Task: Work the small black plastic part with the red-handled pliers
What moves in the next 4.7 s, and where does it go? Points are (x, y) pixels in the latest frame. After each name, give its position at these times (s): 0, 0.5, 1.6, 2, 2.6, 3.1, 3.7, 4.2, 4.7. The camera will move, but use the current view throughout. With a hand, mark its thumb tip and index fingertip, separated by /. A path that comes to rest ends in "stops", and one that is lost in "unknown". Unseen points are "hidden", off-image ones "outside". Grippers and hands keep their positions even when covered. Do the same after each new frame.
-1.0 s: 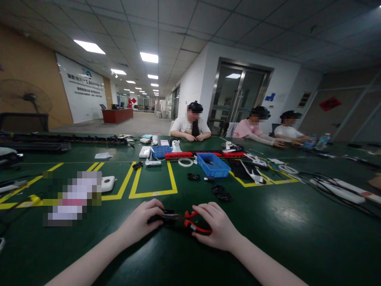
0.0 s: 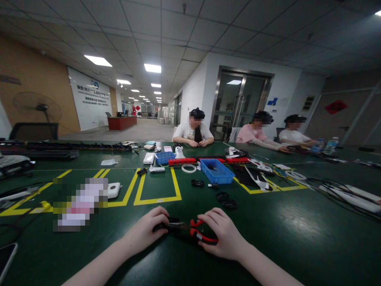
left hand: (165, 230)/(168, 227) (166, 231)/(169, 229) (166, 232)/(171, 228) (166, 232)/(171, 228) (166, 232)/(172, 228) (166, 232)/(171, 228) (166, 231)/(172, 224) (166, 233)/(172, 222) (164, 226)/(170, 217)
right hand: (202, 242)/(197, 217) (203, 238)/(197, 215) (202, 242)/(197, 217) (202, 240)/(196, 217) (201, 240)/(196, 217) (200, 237)/(197, 215) (201, 236)/(197, 215) (202, 235)/(197, 213) (202, 232)/(198, 212)

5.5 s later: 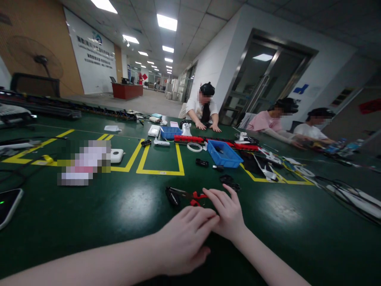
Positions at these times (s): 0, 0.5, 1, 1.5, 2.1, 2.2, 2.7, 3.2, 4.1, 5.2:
red-handled needle-nose pliers: (195, 199) (198, 192) (202, 198) (208, 191) (204, 195) (203, 195) (201, 196) (201, 197) (200, 197) (196, 205)
small black plastic part: (173, 196) (173, 196) (173, 196) (179, 197) (189, 200) (188, 201) (177, 206) (176, 207) (174, 210) (172, 212)
left hand: (206, 245)/(220, 217) (212, 235)/(225, 210) (198, 209)/(206, 191) (181, 209)/(182, 181) (178, 201)/(181, 200) (177, 200)/(179, 201) (166, 203)/(172, 203) (173, 216)/(181, 188) (173, 223)/(178, 190) (171, 222)/(179, 198)
right hand: (207, 208)/(203, 189) (212, 202)/(207, 184) (206, 203)/(208, 186) (209, 198)/(211, 185) (208, 204)/(209, 188) (208, 205)/(208, 188) (206, 206)/(206, 189) (205, 208)/(206, 189) (205, 209)/(205, 189) (203, 215)/(201, 193)

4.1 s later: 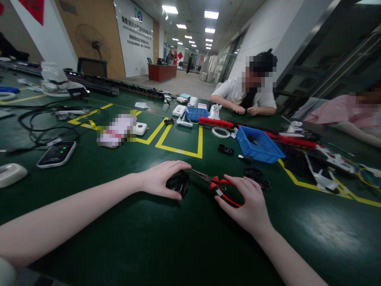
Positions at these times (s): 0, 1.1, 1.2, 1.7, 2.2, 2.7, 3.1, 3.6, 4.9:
red-handled needle-nose pliers: (214, 183) (209, 189) stops
left hand: (180, 198)/(192, 169) (179, 197)/(191, 177) (179, 196)/(191, 177) (179, 197)/(191, 177) (179, 196)/(192, 177) (179, 194)/(189, 177) (179, 194)/(187, 177) (179, 194)/(186, 180) (180, 191)/(190, 178)
right hand: (218, 196)/(222, 175) (214, 201)/(216, 178) (215, 201)/(217, 178) (215, 201)/(216, 179) (213, 201)/(215, 180) (215, 201)/(216, 178) (215, 200)/(216, 177) (215, 200)/(217, 177) (216, 202)/(215, 181)

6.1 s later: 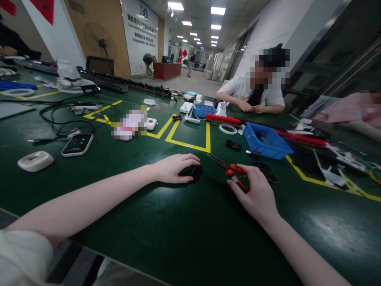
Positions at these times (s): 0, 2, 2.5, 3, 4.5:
red-handled needle-nose pliers: (231, 170) (221, 179) stops
left hand: (192, 180)/(202, 166) (203, 239)/(214, 244) (194, 187)/(204, 161) (195, 188)/(203, 168) (197, 187)/(206, 167)
right hand: (229, 179)/(235, 166) (224, 187)/(227, 170) (223, 187)/(226, 170) (221, 189)/(223, 171) (223, 186)/(223, 170)

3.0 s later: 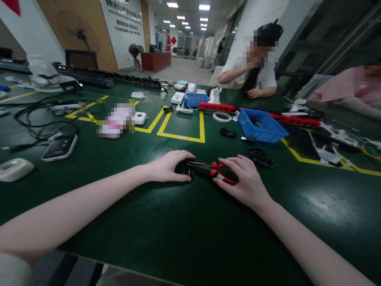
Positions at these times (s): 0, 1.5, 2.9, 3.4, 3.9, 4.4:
small black plastic part: (188, 168) (187, 167) (188, 170) (188, 170) (188, 178) (187, 173)
left hand: (190, 180)/(197, 159) (191, 179)/(199, 158) (192, 182)/(199, 162) (191, 182)/(198, 164) (191, 166)/(195, 164) (183, 164)/(197, 159)
right hand: (216, 178)/(218, 160) (219, 175)/(217, 159) (218, 179)/(218, 166) (219, 180)/(219, 166) (218, 182)/(217, 167) (217, 181)/(216, 169)

